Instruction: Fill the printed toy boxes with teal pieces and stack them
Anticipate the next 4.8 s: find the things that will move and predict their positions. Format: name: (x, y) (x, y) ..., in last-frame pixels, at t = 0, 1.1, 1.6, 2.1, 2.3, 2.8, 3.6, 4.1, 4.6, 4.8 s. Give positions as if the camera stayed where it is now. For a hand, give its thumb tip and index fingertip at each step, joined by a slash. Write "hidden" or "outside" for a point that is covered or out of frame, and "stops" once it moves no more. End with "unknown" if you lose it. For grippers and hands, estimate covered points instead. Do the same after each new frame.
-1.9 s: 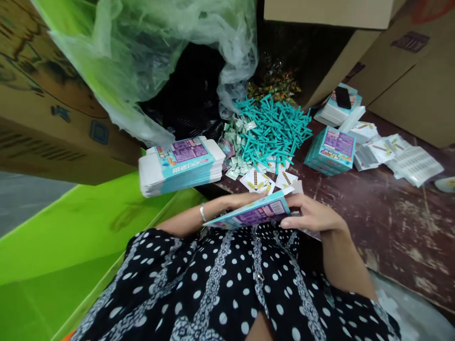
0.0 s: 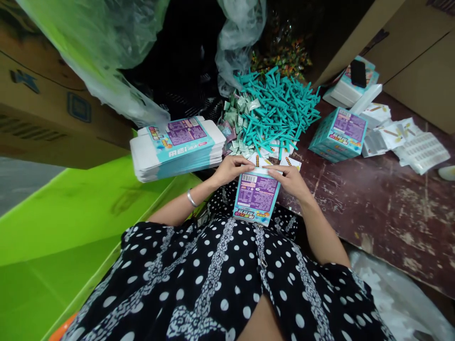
teal and purple printed toy box: (257, 197) (263, 172) (226, 202) (223, 201) (221, 200) (221, 200) (220, 199) (219, 200) (218, 197) (222, 190)
white illustrated instruction card: (291, 164) (291, 164) (289, 167) (289, 168) (286, 167) (290, 166) (287, 157) (249, 135) (253, 131) (260, 125)
left hand: (255, 168)/(254, 167) (246, 171)/(242, 142) (234, 200)/(240, 188) (231, 200)/(236, 186) (229, 201)/(236, 188) (228, 201)/(236, 187) (228, 196)/(235, 184) (226, 197)/(230, 187) (224, 194)/(229, 183) (227, 184)/(229, 176)
right hand: (266, 172)/(261, 170) (281, 191)/(283, 186) (274, 187)/(283, 166) (286, 176)/(285, 167) (287, 170)/(287, 166) (287, 169)/(294, 162) (291, 154)/(296, 154) (251, 149)/(237, 141) (246, 145)/(248, 147) (265, 133)/(265, 137)

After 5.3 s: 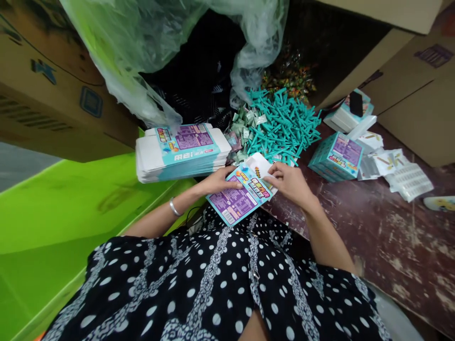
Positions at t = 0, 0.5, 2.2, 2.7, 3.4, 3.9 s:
teal and purple printed toy box: (241, 193) (238, 194) (232, 190) (234, 189) (247, 194) (247, 195)
teal plastic stick: hidden (266, 139) hidden (267, 106) (273, 172) hidden
right hand: (264, 177)/(268, 177) (265, 139)/(264, 138) unknown

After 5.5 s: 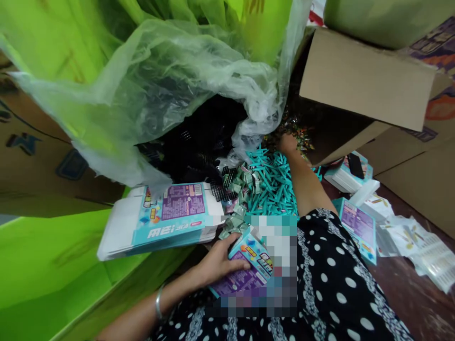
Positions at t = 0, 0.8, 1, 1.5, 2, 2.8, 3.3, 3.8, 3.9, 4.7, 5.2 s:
teal and purple printed toy box: (249, 268) (266, 292) (269, 298) (282, 311) (288, 313) (264, 328) (270, 339) (265, 333) (266, 334) (270, 331) (272, 336)
teal plastic stick: hidden hidden hidden (274, 269) (260, 290) (269, 285) (273, 282) hidden hidden hidden hidden
clear packet of colorful pieces: (290, 135) (303, 270) (301, 277) (295, 296) (289, 317) hidden hidden hidden hidden hidden hidden
left hand: (252, 267)/(247, 243) (268, 291)/(258, 256) (271, 297)/(260, 259) (275, 324)/(261, 272) outside/(248, 269) (268, 279)/(260, 259) (270, 296)/(262, 260) (272, 303)/(262, 260) (274, 303)/(264, 262) (272, 302)/(265, 268) (275, 321)/(271, 278)
right hand: (279, 141)/(278, 139) (304, 255)/(306, 259) (290, 266)/(289, 269) (351, 306)/(325, 292) outside (298, 302)/(303, 296) (299, 298)/(287, 281) (279, 291)/(269, 280) (280, 291)/(274, 283) (308, 298)/(294, 283) (306, 300)/(298, 300)

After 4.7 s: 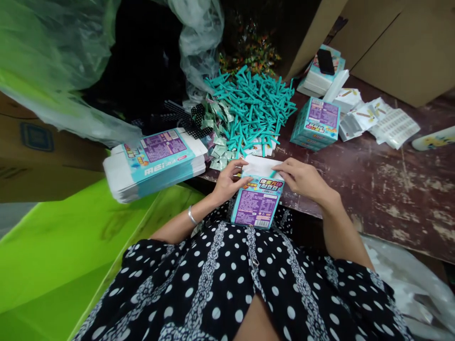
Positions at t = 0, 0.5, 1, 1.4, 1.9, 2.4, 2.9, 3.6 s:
teal and purple printed toy box: (258, 198) (259, 199) (260, 198) (256, 196) (255, 202) (258, 201) (257, 204) (318, 126)
left hand: (254, 180)/(246, 166) (256, 187)/(251, 169) (254, 184)/(251, 170) (248, 179)/(248, 172) (248, 173)/(239, 171) (257, 173)/(257, 174) (253, 186)/(258, 181) (187, 168)/(180, 155)
right hand: (281, 172)/(272, 170) (280, 174)/(276, 178) (270, 180)/(269, 188) (282, 182)/(280, 167) (275, 178)/(281, 179) (268, 179)/(259, 176) (272, 187)/(260, 178) (331, 139)/(331, 144)

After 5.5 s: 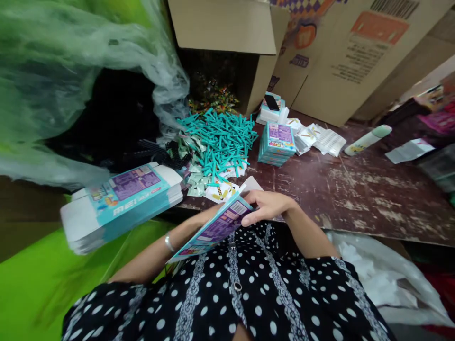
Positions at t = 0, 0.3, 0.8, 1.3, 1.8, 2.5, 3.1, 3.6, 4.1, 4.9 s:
teal and purple printed toy box: (213, 225) (224, 214) (232, 199) (229, 217) (228, 216) (218, 198) (204, 230) (175, 239) (173, 238) (183, 233)
left hand: (232, 191)/(228, 193) (227, 208)/(231, 202) (219, 183)/(210, 165) (222, 185)/(215, 188) (229, 188)/(231, 187) (203, 186)/(202, 178) (210, 230)/(213, 213) (187, 232)/(190, 227) (185, 232)/(189, 226) (192, 227)/(195, 219)
right hand: (242, 227)/(237, 223) (238, 224)/(236, 220) (247, 177)/(243, 161) (245, 187)/(250, 187) (239, 190)/(235, 190) (242, 208)/(241, 179) (237, 202)/(237, 205) (220, 204)/(220, 194) (227, 194)/(226, 195) (211, 187)/(212, 190)

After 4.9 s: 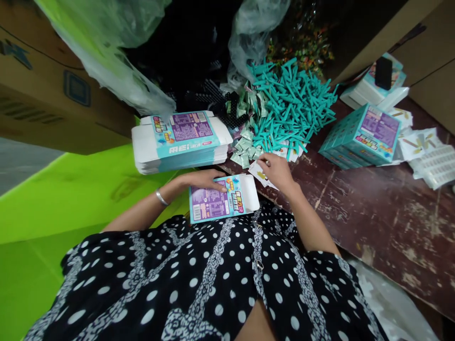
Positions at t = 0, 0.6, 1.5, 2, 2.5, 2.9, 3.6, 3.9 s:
teal and purple printed toy box: (221, 198) (223, 192) (231, 185) (232, 183) (244, 180) (252, 172) (261, 155) (266, 158)
white illustrated instruction card: (261, 171) (251, 171) hidden hidden hidden hidden hidden hidden
teal plastic stick: hidden hidden (264, 110) (242, 119) (274, 155) (267, 137) hidden hidden
black perforated plastic plate: hidden hidden hidden (246, 133) (266, 158) (281, 143) hidden hidden
clear packet of colorful pieces: hidden hidden hidden hidden hidden hidden (314, 40) (355, 23)
left hand: (227, 193)/(230, 185) (224, 186)/(227, 179) (232, 179)/(231, 174) (234, 176)/(232, 172) (246, 171)/(244, 165) (254, 162)/(251, 153) (261, 145)/(252, 142) (265, 149)/(257, 147)
right hand: (257, 162)/(255, 166) (248, 166)/(252, 175) (262, 125)/(264, 124) (245, 128)/(244, 119) (275, 163)/(273, 155) (274, 144)/(274, 147) (307, 58)/(304, 60) (359, 17)/(359, 27)

